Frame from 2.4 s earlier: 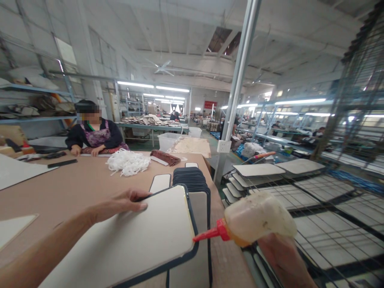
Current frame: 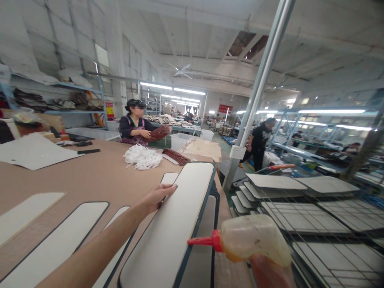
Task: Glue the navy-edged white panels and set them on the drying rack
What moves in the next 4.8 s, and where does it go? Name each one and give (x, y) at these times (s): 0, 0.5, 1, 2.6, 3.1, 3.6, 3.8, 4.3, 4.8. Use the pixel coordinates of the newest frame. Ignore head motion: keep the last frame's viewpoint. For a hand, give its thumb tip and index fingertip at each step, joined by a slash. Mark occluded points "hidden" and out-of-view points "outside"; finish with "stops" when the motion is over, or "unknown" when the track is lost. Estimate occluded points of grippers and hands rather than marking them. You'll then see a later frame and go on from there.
glue squeeze bottle with red nozzle: hidden (246, 246) (255, 226) (239, 235) (242, 234) (261, 229) (288, 207) (284, 208) (250, 214)
navy-edged white panel: (171, 224) (171, 223) (166, 223) (168, 219) (167, 219) (162, 211) (173, 212) (175, 212) (180, 215)
left hand: (182, 187)/(180, 193) (180, 182)/(176, 187) (175, 180)/(172, 184) (176, 175)/(173, 180) (176, 177)/(172, 181) (170, 184)/(170, 186) (164, 196)/(168, 195) (163, 198)/(168, 197) (180, 191)/(178, 193)

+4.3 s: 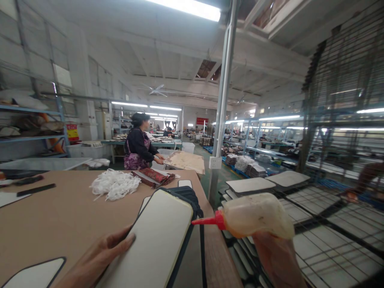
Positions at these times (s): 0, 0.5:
glue squeeze bottle with red nozzle: (252, 215) (228, 228)
left hand: (136, 234)/(144, 231) (157, 220)/(157, 221)
right hand: (256, 223)/(260, 200) (231, 240)/(231, 217)

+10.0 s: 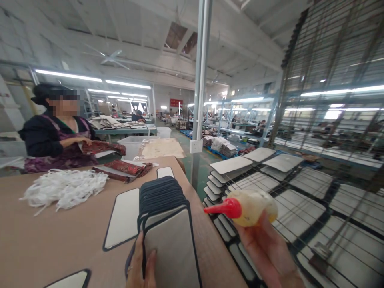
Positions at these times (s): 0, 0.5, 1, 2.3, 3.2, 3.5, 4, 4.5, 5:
glue squeeze bottle with red nozzle: (249, 207) (279, 201) (293, 229) (304, 244) (308, 271) (310, 268) (312, 269) (309, 251) (294, 235)
navy-edged white panel: (172, 254) outside outside outside outside outside outside (164, 283) (170, 277)
left hand: (148, 247)/(136, 233) (189, 259)/(204, 243) outside outside/(210, 277) (186, 261)/(198, 256) (183, 256)/(197, 244) (173, 239)/(184, 221) (173, 227)/(175, 210) (173, 224)/(173, 209)
right hand: (264, 208)/(257, 194) (294, 202)/(282, 188) (314, 234)/(286, 212) (324, 263)/(294, 217) outside/(307, 250) outside/(303, 248) (319, 285)/(303, 246) (317, 265)/(314, 233) (298, 248)/(295, 212)

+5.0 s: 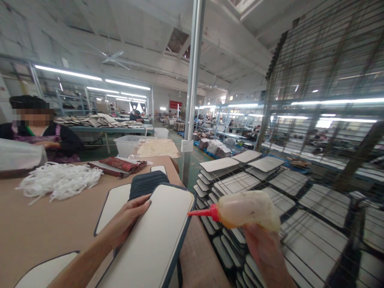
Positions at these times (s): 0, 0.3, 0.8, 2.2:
glue squeeze bottle with red nozzle: (246, 210) (241, 218) (243, 201) (249, 239)
navy-edged white panel: (150, 244) (152, 247) (153, 249) (156, 261)
left hand: (156, 204)/(159, 195) (158, 202)/(160, 195) (160, 202)/(162, 195) (165, 187)/(168, 185)
right hand: (245, 218)/(250, 195) (243, 227)/(246, 203) (243, 209)/(248, 192) (249, 254)/(250, 227)

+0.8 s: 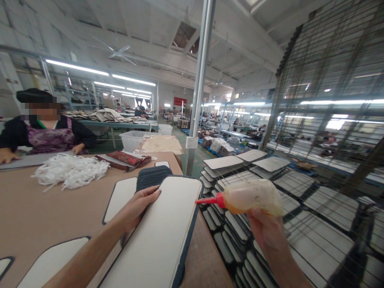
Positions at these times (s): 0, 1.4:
glue squeeze bottle with red nozzle: (249, 198) (253, 234)
navy-edged white panel: (159, 238) (162, 249)
left hand: (166, 195)/(168, 188) (170, 182)/(173, 179)
right hand: (249, 205)/(254, 189) (253, 248)/(254, 222)

